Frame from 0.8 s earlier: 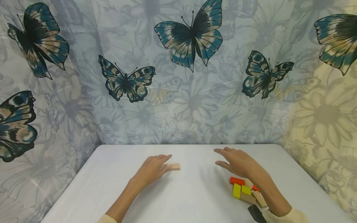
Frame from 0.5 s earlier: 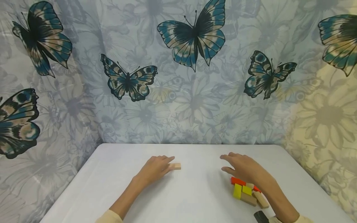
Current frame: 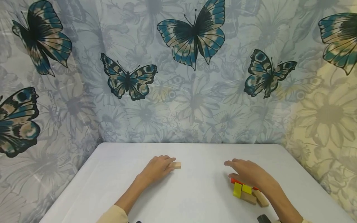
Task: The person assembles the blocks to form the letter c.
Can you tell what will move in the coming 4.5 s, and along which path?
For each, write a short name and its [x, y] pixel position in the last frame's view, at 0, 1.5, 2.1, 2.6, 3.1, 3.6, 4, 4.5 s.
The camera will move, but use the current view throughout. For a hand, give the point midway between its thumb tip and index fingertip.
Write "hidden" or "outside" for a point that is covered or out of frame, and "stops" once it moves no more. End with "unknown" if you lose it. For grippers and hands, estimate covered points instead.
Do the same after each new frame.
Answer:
plain wooden block: [175, 165] [176, 165] [178, 164] [175, 167] [173, 176] [170, 184] [172, 186] [173, 186]
red block: [236, 181] [235, 179] [233, 175] [226, 171] [217, 169] [205, 168] [190, 170] [183, 174]
left hand: [179, 165] [179, 166] [182, 166] [177, 170] [176, 179] [175, 186] [174, 192] [175, 191]
right hand: [232, 173] [241, 182] [236, 178] [229, 175] [221, 172] [209, 170] [196, 171] [188, 176]

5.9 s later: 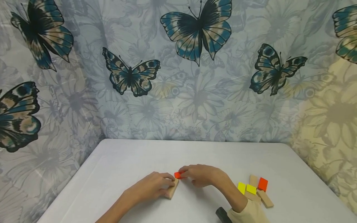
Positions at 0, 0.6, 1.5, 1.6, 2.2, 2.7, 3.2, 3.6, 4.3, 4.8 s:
left hand: [177, 193] [178, 190] stops
right hand: [192, 181] [191, 182] [215, 168] [222, 165] [241, 162] [244, 169] [248, 177] [253, 178] [250, 187] [248, 188]

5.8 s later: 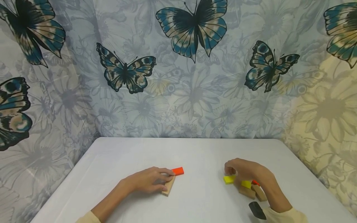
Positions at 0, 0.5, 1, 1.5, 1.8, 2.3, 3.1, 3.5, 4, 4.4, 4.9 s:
yellow block: [229, 180] [229, 178] [225, 177] [219, 177] [215, 179] [205, 184] [183, 199] [173, 202] [172, 202] [169, 207] [166, 205]
right hand: [239, 181] [238, 181] [232, 179] [225, 181] [220, 183] [211, 188] [189, 202] [180, 206] [187, 210] [185, 215] [184, 216]

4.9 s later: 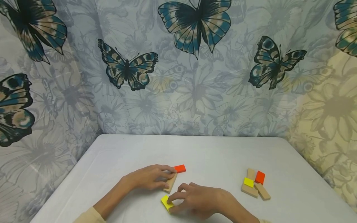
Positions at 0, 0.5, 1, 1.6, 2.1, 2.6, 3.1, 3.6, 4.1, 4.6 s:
right hand: [185, 214] [181, 215] [182, 214] [181, 213] [181, 214] [180, 214] [181, 213] [195, 179] [222, 159] [240, 158]

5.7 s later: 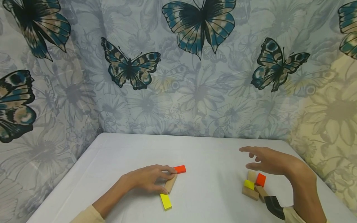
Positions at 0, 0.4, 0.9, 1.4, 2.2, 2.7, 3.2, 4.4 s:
plain wooden block: [252, 176] [252, 176] [252, 176] [252, 176] [248, 175] [242, 173] [239, 172] [226, 165]
right hand: [248, 160] [250, 161] [252, 165] [252, 170] [249, 172] [247, 172] [249, 175] [232, 168]

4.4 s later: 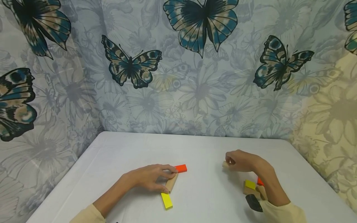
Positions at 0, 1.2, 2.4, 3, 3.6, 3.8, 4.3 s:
plain wooden block: [228, 165] [203, 165] [193, 168] stops
right hand: [234, 168] [209, 167] [203, 173] stops

